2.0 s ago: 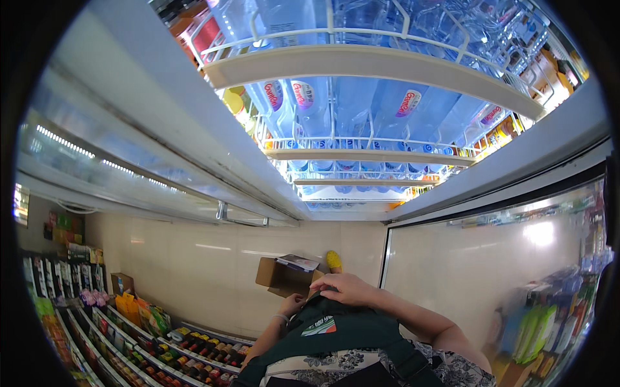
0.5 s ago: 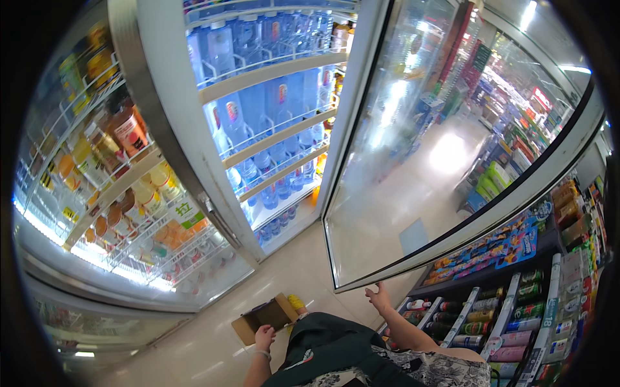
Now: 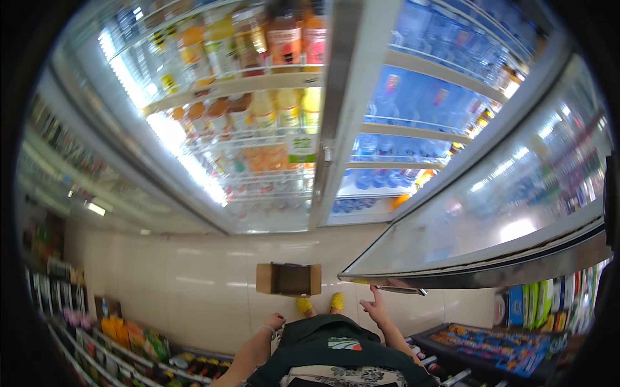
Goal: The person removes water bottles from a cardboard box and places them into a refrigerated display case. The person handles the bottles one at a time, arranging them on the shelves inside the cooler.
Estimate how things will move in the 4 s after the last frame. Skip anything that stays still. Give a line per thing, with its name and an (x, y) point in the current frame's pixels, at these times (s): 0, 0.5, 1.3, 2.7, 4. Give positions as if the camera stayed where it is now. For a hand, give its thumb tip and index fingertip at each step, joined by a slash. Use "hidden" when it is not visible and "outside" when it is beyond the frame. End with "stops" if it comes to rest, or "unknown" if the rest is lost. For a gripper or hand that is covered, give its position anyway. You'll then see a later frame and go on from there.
open brown cardboard box: (289, 279) (289, 279) (289, 279) (279, 274) (100, 290)
glass cooler door with metal frame: (494, 213) (458, 174) (432, 184) (432, 184) hidden
left hand: (286, 319)/(284, 318) (293, 316)/(292, 316) (290, 323)/(289, 322) (274, 300)/(277, 299) (100, 303)/(102, 302)
right hand: (360, 302)/(370, 287) (345, 266)/(351, 247) (331, 279)/(331, 278) (345, 297)/(345, 295) (96, 264)/(98, 263)

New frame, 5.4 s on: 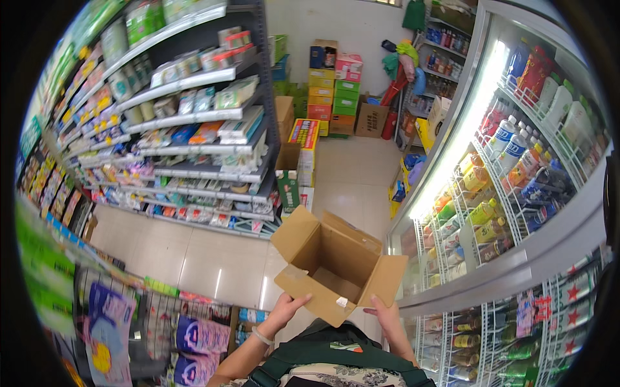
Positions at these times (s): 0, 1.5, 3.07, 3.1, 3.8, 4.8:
open brown cardboard box: (337, 263) (395, 95) (476, 115) (480, 114) (517, 151) (548, 197)
left hand: (308, 297)/(312, 291) (377, 100)/(375, 105) (465, 111)/(465, 115) (468, 111)/(467, 115) (494, 131)/(494, 134) (503, 144)/(502, 145)
right hand: (373, 297)/(374, 290) (398, 114)/(399, 120) (471, 125)/(470, 130) (474, 126)/(473, 130) (511, 151)/(510, 154) (540, 195)/(540, 190)

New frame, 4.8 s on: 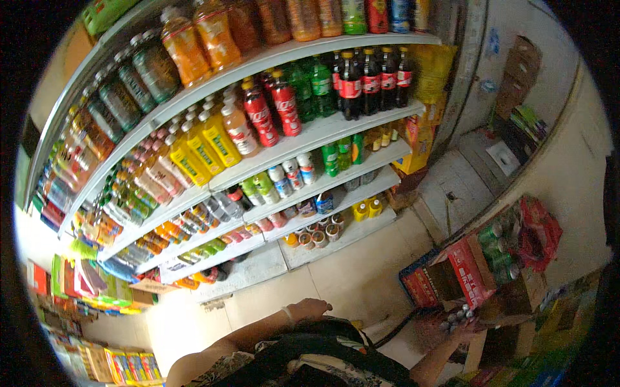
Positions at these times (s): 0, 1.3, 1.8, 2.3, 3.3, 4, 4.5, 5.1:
left hand: (327, 316)/(333, 307) (290, 322)/(290, 318) (297, 325)/(297, 321) (318, 315)/(314, 306) (315, 313)/(315, 305) (318, 316)/(318, 311) (316, 331)/(314, 326) (277, 346)/(276, 342)
right hand: (478, 336)/(482, 322) (364, 321)/(368, 313) (368, 314)/(367, 307) (390, 299)/(388, 300) (377, 306)/(377, 304) (374, 302)/(375, 303) (367, 296)/(369, 298) (319, 292)/(323, 295)

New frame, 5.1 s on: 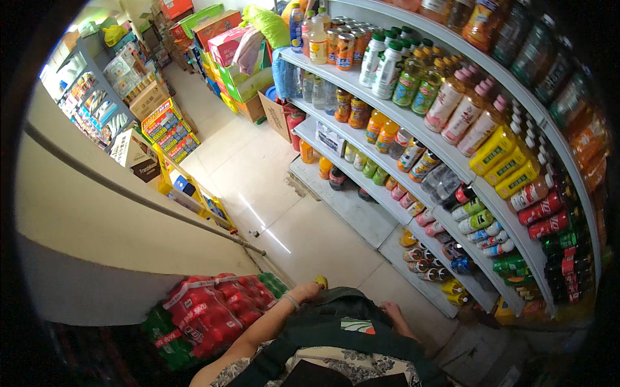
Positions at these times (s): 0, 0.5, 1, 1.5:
left hand: (320, 296)/(321, 290) (306, 270)/(306, 262) (309, 230)/(307, 223) (270, 204)/(269, 201)
right hand: (382, 302)/(379, 305) (367, 278)/(365, 279) (369, 241)/(368, 245) (330, 192)/(330, 195)

